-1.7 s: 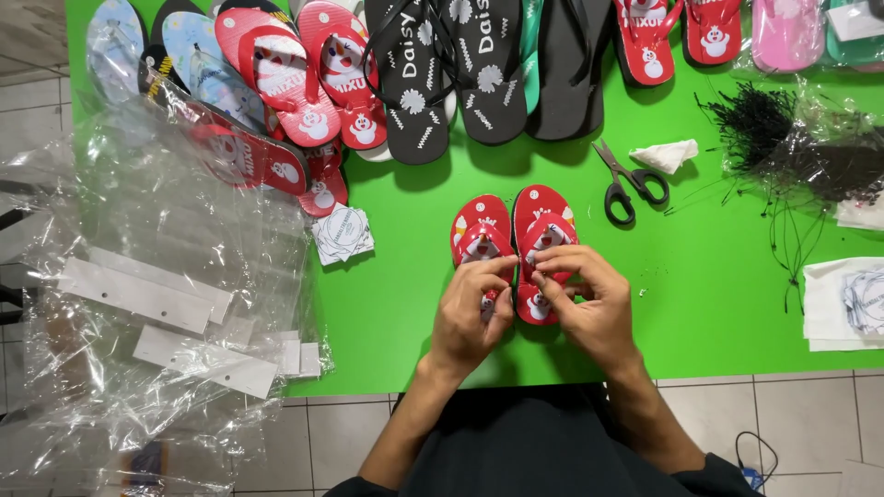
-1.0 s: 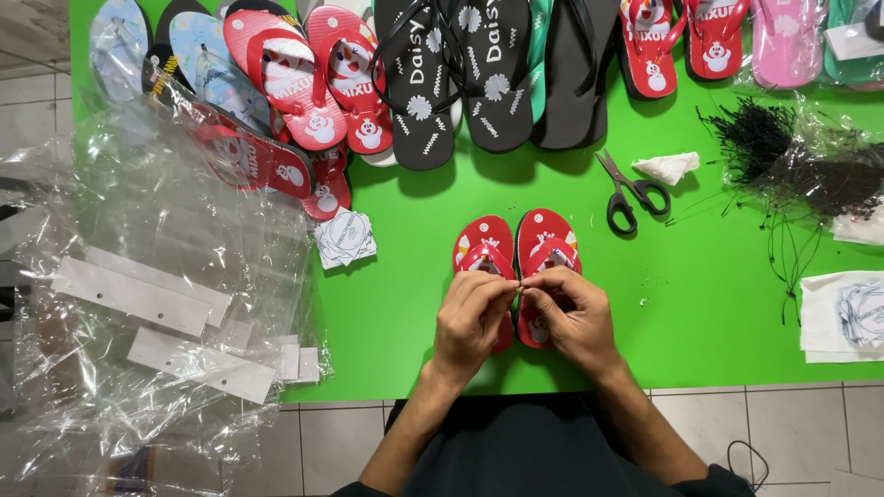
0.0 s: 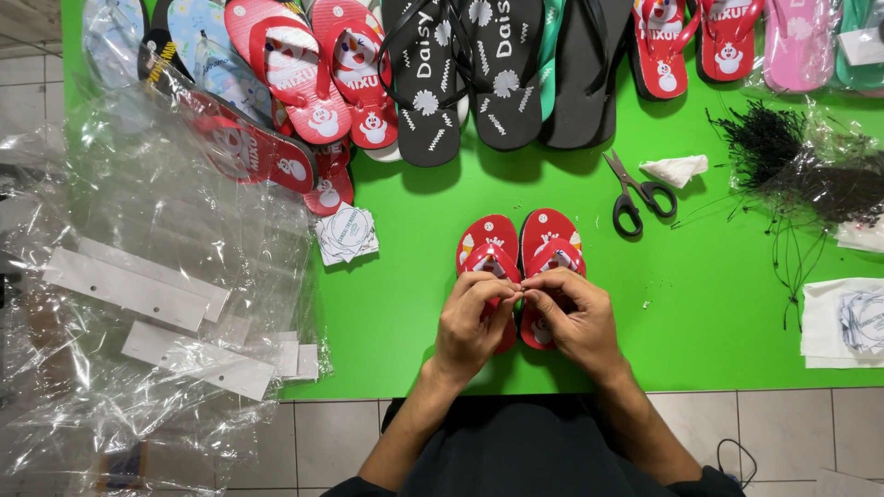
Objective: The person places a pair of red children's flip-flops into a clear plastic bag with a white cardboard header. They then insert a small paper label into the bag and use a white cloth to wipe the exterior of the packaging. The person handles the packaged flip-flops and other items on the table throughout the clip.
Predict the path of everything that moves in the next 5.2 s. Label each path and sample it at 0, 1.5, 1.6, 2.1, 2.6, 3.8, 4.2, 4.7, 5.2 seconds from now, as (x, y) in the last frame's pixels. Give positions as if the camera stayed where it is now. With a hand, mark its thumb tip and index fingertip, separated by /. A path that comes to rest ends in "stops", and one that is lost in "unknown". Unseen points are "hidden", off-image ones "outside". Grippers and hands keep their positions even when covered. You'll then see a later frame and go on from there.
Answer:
clear plastic bag with white header: (156, 224) (156, 224) (156, 224) (156, 224) (156, 224) (145, 221) (149, 214) (177, 223) (180, 210)
left hand: (516, 289)/(513, 293) (513, 295)/(486, 333) (513, 295)/(486, 333) (465, 302)/(450, 322) (214, 309)/(162, 316) (190, 313)/(125, 319) (275, 294)/(217, 260) (182, 313)/(137, 308) (184, 303)/(156, 298)
right hand: (526, 288)/(522, 284) (526, 290)/(523, 289) (526, 290)/(521, 289) (527, 291)/(525, 287) (511, 312)/(512, 308) stops

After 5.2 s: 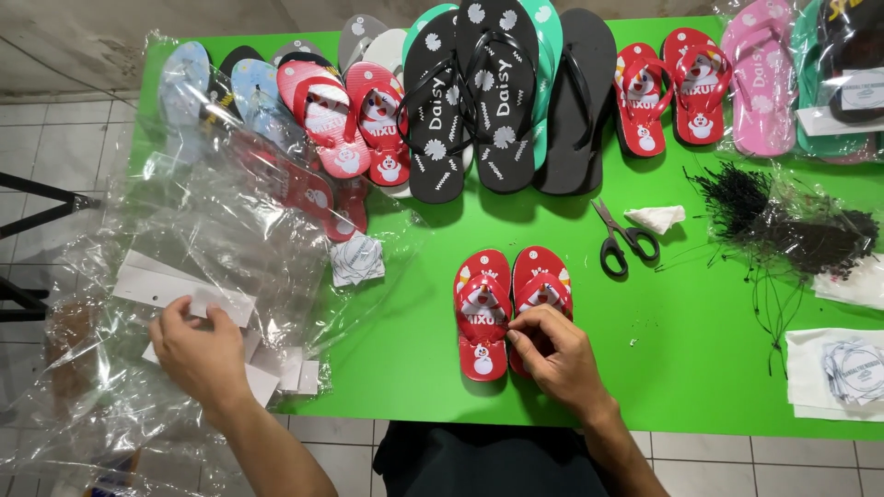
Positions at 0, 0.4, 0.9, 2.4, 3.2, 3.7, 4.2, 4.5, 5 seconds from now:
clear plastic bag with white header: (221, 228) (216, 227) (145, 254) (516, 247) (515, 250) (519, 249) (527, 249) (532, 254) (544, 249)
clear plastic bag with white header: (238, 242) (238, 242) (238, 242) (239, 244) (224, 219) (214, 213) (220, 209) stops
left hand: (212, 310)/(189, 303) (220, 302)/(155, 309) (105, 336)/(66, 338) (403, 338)/(396, 315) (283, 348)/(296, 371) (326, 354)/(288, 326) (388, 373)/(387, 361) (460, 346)/(441, 312) (469, 336)/(454, 313)
right hand: (510, 335)/(511, 331) (510, 334)/(512, 329) (510, 332)/(511, 327) (557, 316)/(561, 294) (555, 318)/(557, 294) (570, 313)/(566, 288) (581, 312)/(575, 290) (587, 316)/(588, 278) (589, 318)/(616, 275)

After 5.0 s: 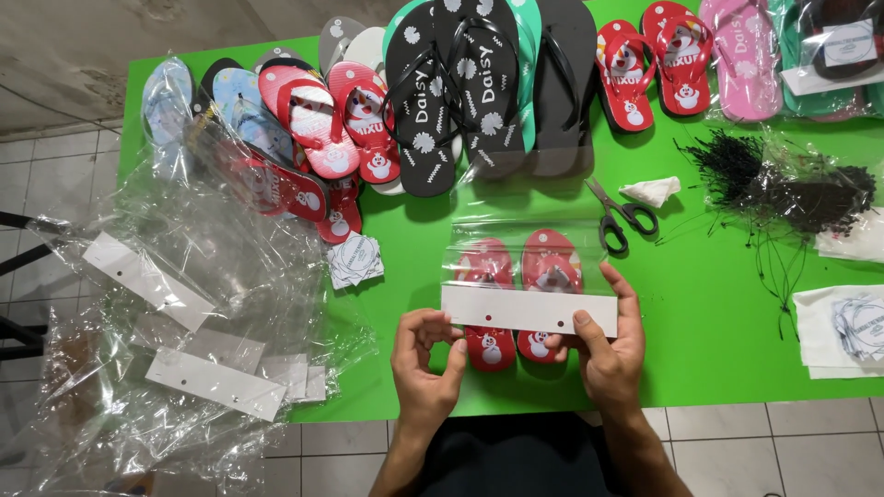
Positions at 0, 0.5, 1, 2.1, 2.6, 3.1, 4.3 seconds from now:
pair of red children's flip-flops: (518, 300) (518, 300) (518, 300) (518, 300) (518, 300) (526, 295) (527, 359)
clear plastic bag with white header: (529, 247) (507, 241) (503, 245) (466, 285) (433, 315) (398, 307) (416, 295)
left hand: (461, 340)/(445, 318) (454, 333)/(439, 316) (444, 338)/(433, 330) (436, 402)/(474, 294) (430, 417)/(455, 287) (408, 405)/(402, 274) (434, 386)/(427, 263)
right hand: (580, 311)/(603, 267) (573, 330)/(588, 256) (566, 329)/(584, 268) (552, 328)/(583, 263) (531, 346)/(569, 263) (509, 343)/(503, 290) (569, 462)/(541, 358)

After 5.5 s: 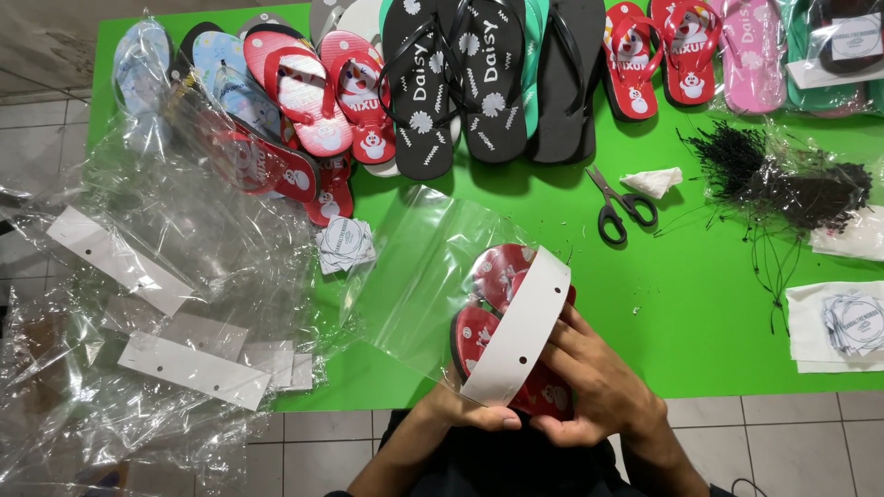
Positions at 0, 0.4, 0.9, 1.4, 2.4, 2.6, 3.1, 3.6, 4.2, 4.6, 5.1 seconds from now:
pair of red children's flip-flops: (514, 334) (510, 341) (503, 334) (506, 344) (518, 293) (519, 279) (555, 259) (533, 268) (521, 272) (530, 277) (520, 274)
clear plastic bag with white header: (456, 295) (461, 306) (470, 309) (464, 323) (525, 318) (533, 320) (567, 299) (549, 306) (543, 309) (549, 315) (532, 308)
left hand: (507, 440)/(488, 369) (497, 430)/(506, 351) (519, 424)/(520, 357) (500, 454)/(545, 388) (544, 474)/(574, 362) (547, 484)/(568, 347) (541, 412)/(530, 327) (465, 325)/(451, 266) (429, 293)/(439, 255) (417, 286)/(433, 249) (416, 280)/(425, 241)
right hand: (531, 421)/(514, 343) (535, 432)/(510, 360) (517, 420)/(507, 371) (533, 437)/(515, 356) (514, 389)/(521, 286) (508, 374)/(531, 270) (526, 330)/(560, 248) (496, 331)/(528, 264) (482, 338)/(506, 273) (487, 339)/(510, 274) (516, 436)/(486, 393)

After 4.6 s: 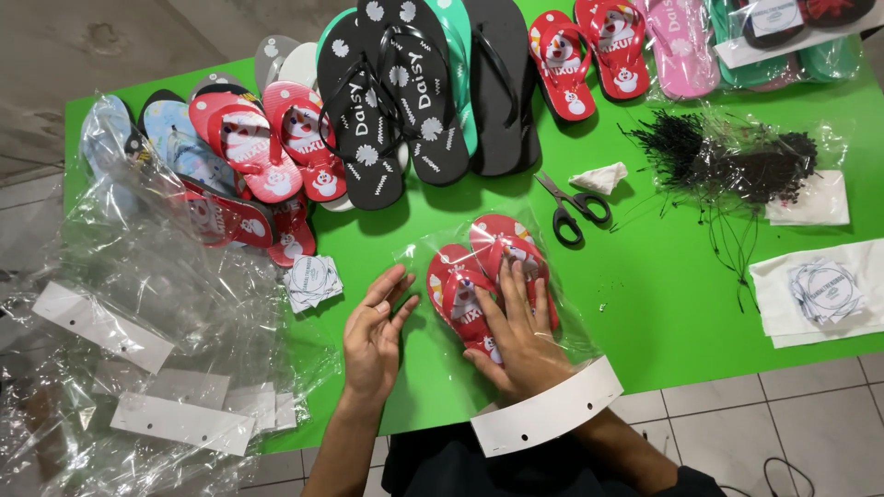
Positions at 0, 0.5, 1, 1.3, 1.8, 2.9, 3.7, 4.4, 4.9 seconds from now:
pair of red children's flip-flops: (492, 287) (482, 286) (482, 286) (482, 286) (482, 265) (438, 258) stops
clear plastic bag with white header: (511, 323) (495, 319) (495, 319) (495, 319) (494, 295) (489, 290) stops
small white paper label: hidden hidden hidden hidden hidden (321, 273) (325, 278) (320, 277) (422, 325)
left hand: (386, 310)/(401, 272) (385, 305)/(392, 266) (427, 325)/(398, 268) (433, 351)/(419, 311) (459, 351)/(441, 289) (351, 307)/(342, 287) (332, 307)/(330, 288) (329, 301)/(328, 296) (420, 340)/(419, 342)
right hand: (465, 352)/(477, 287) (497, 445)/(460, 407) (573, 371)/(554, 350) (550, 297)/(547, 259) (552, 292)/(552, 252) (545, 292)/(558, 245) (540, 294)/(549, 250) (539, 293)/(549, 248) (556, 288)/(563, 254)

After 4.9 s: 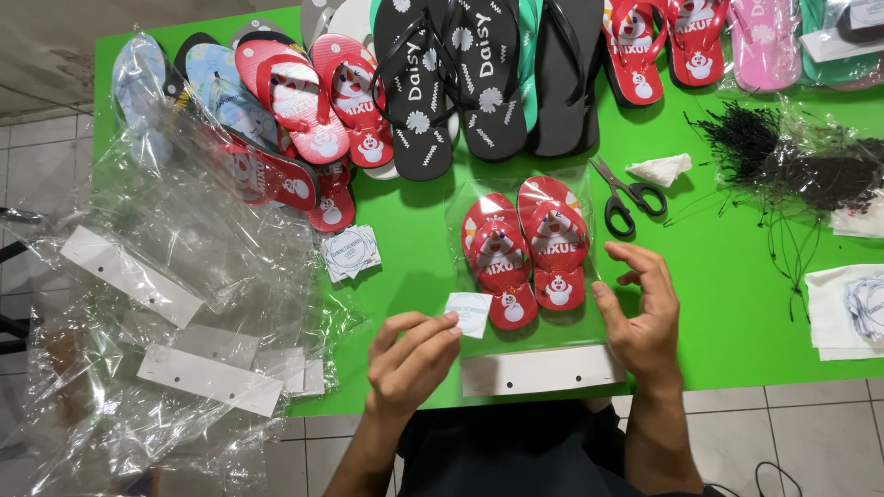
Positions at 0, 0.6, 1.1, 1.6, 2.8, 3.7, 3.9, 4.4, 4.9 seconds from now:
clear plastic bag with white header: (530, 279) (530, 279) (532, 271) (527, 249) (527, 252) (514, 259) (513, 263) (509, 265) (508, 251)
small white paper label: (467, 313) (526, 318) (542, 324) (510, 398) (511, 286) (488, 275) stops
left hand: (458, 328)/(458, 330) (518, 346)/(521, 340) (521, 378)/(498, 363) (506, 342)/(502, 338) (524, 363)/(520, 361) (488, 393)/(492, 371) (468, 337)/(457, 343) (469, 348)/(441, 311) (454, 339)/(430, 292)
right hand: (598, 285)/(610, 250) (549, 338)/(556, 311) (566, 342)/(559, 325) (533, 396)/(518, 399) (533, 314)/(523, 287) (570, 422)/(540, 398) (616, 322)/(604, 316) (583, 317)/(589, 275) (578, 333)/(591, 255)

